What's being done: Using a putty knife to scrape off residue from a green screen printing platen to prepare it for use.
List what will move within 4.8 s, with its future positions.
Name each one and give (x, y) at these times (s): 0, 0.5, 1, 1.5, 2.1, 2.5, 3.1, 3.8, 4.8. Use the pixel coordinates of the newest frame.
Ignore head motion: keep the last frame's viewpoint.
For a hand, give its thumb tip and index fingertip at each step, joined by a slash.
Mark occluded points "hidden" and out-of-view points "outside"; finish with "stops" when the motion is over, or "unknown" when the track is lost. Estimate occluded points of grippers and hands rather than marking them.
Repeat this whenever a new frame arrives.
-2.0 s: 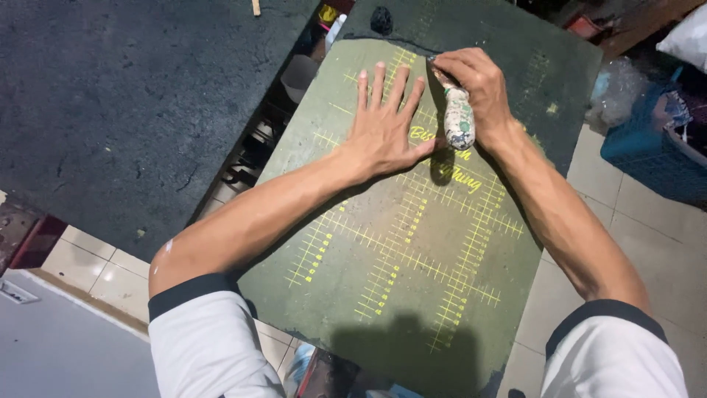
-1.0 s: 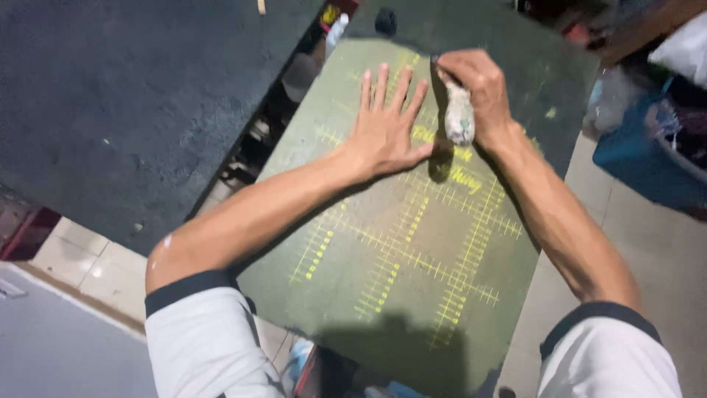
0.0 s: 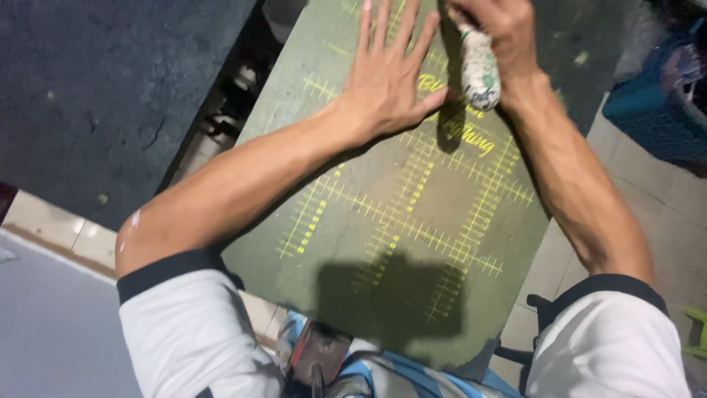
putty knife with paint-splattered white and green handle: (473, 79) (474, 108) (461, 192) (444, 199) (444, 189) (435, 152) (435, 131) (439, 173) (428, 208)
left hand: (452, 88)/(436, 11) (443, 159)/(415, 59) (414, 227)/(398, 174) (408, 236)/(408, 193) (400, 211)/(391, 175) (376, 171)/(368, 157) (358, 165)/(353, 88) (354, 272)/(342, 197) (339, 252)/(313, 237)

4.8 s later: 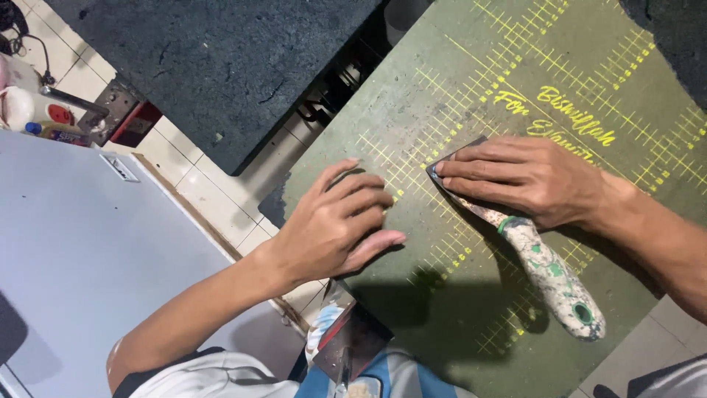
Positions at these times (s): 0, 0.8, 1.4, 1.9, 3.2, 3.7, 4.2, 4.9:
putty knife with paint-splattered white and green handle: (515, 227) (516, 219) (512, 216) (511, 214) (508, 215) (527, 200) (507, 204) (483, 151)
left hand: (407, 242)/(384, 222) (426, 229)/(418, 181) (424, 228)/(417, 176) (425, 230)/(417, 175) (422, 216)/(425, 159) (400, 161)/(397, 132) (422, 113)/(420, 120) (366, 87)/(360, 86)
right hand: (472, 196)/(446, 185) (474, 186)/(448, 180) (470, 186)/(444, 177) (467, 185)/(444, 177) (460, 186)/(438, 174) (472, 164)/(453, 148) (459, 154)/(441, 149) (442, 125)/(430, 98)

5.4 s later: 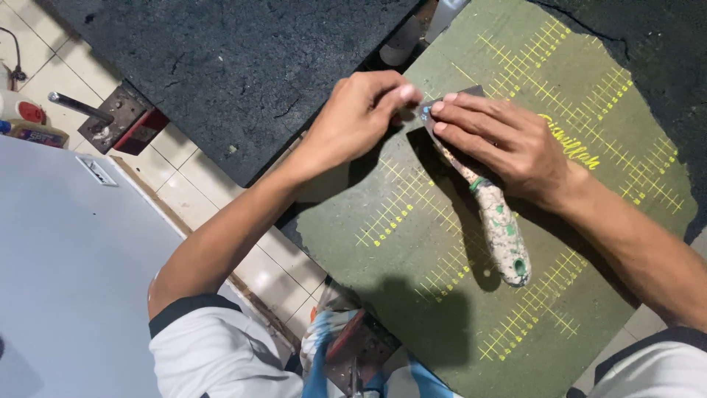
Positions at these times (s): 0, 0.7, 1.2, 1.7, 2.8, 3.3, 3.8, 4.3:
putty knife with paint-splattered white and green handle: (484, 187) (493, 171) (490, 172) (492, 170) (489, 165) (500, 161) (505, 153) (508, 150)
left hand: (414, 90)/(416, 107) (375, 107)/(376, 91) (397, 93)/(400, 97) (417, 136)/(417, 106) (421, 137)/(416, 107) (422, 149)/(416, 108) stops
right hand: (448, 148)/(436, 129) (461, 142)/(450, 122) (463, 138)/(444, 126) (462, 141)/(444, 125) (459, 138)/(437, 123) (463, 140)/(443, 122) (476, 122)/(446, 119) (469, 128)/(444, 120)

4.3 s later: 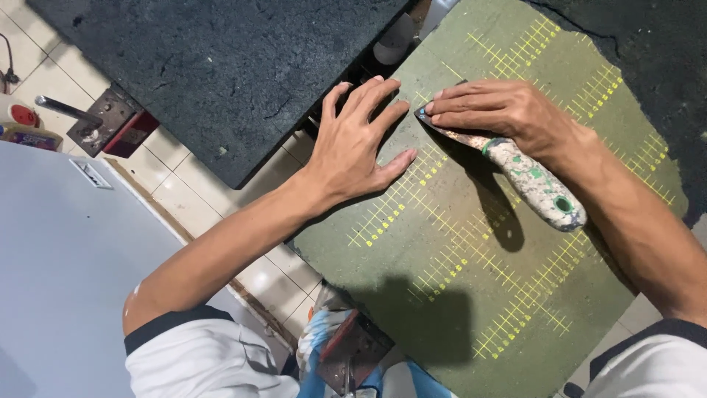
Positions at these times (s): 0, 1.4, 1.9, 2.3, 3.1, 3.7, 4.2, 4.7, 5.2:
putty knife with paint-splattered white and green handle: (497, 149) (475, 167) (457, 178) (452, 183) (468, 171) (471, 171) (491, 147) stops
left hand: (413, 154)/(407, 108) (405, 151)/(400, 107) (406, 153)/(408, 114) (406, 153)/(405, 107) (398, 135)/(403, 90) (392, 138)/(406, 114) (394, 138)/(403, 119) (393, 139)/(403, 118) (392, 141)/(405, 113)
right hand: (458, 128)/(434, 120) (437, 146)/(427, 135) (432, 142)/(420, 136) (430, 141)/(419, 137) (431, 137)/(429, 116) (435, 148)/(423, 127) (450, 132)/(427, 120) (447, 126)/(425, 128) (449, 129)/(429, 125)

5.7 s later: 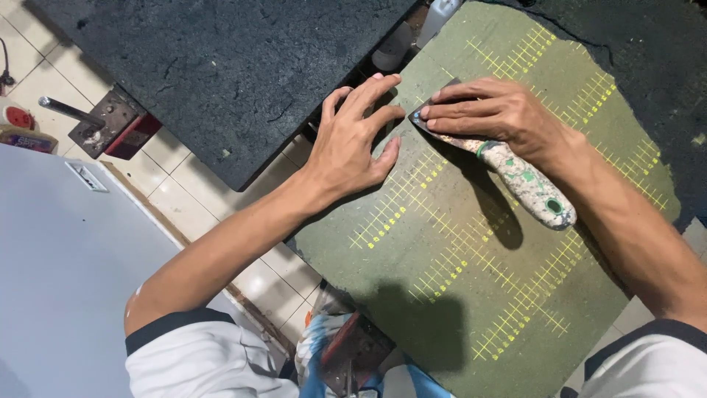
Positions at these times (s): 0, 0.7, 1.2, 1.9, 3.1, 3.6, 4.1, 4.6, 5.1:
putty knife with paint-splattered white and green handle: (490, 151) (499, 156) (491, 158) (492, 153) (503, 168) (495, 181) (500, 191) (477, 266) (448, 308)
left hand: (395, 143)/(402, 119) (395, 142)/(411, 124) (395, 143)/(407, 119) (393, 129)/(410, 89) (360, 102)/(351, 112) (368, 108)/(347, 106) (312, 137)/(299, 138) (263, 202)/(248, 210) (291, 230)/(292, 221)
right hand: (450, 133)/(429, 124) (459, 128)/(435, 134) (451, 131)/(429, 134) (446, 127)/(432, 112) (456, 133)/(443, 122) (449, 146)/(435, 141) (451, 152)/(436, 151) (425, 232)/(399, 228) (398, 283)/(379, 273)

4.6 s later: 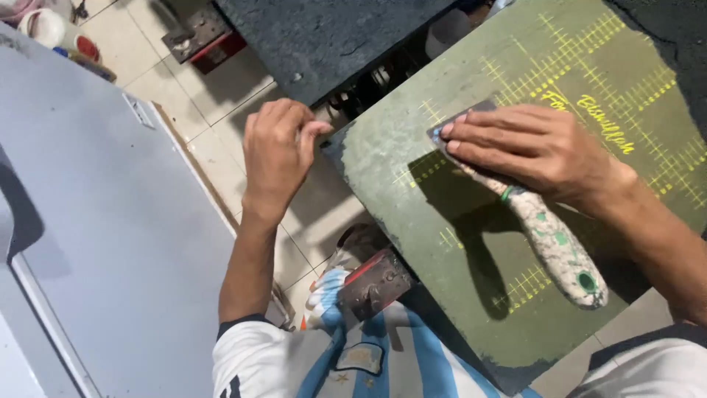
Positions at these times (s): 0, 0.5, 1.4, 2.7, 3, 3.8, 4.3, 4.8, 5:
putty knife with paint-splattered white and green handle: (517, 197) (479, 237) (500, 219) (512, 185) (518, 194) (528, 193) (527, 196) (515, 143) (505, 128)
left hand: (323, 122)/(309, 126) (349, 142)/(352, 135) (327, 127)/(311, 114) (433, 129)/(436, 129) (422, 95)/(452, 107) (437, 126)/(448, 130) (441, 126)/(441, 129) (455, 104)/(455, 65) (444, 73)/(460, 49)
right hand: (472, 164)/(451, 152) (437, 207)/(420, 198) (459, 177)/(445, 168) (477, 154)/(465, 133) (482, 158)/(471, 141) (490, 159)/(478, 141) (490, 161)/(476, 144) (489, 114)/(486, 86) (479, 100)/(477, 78)

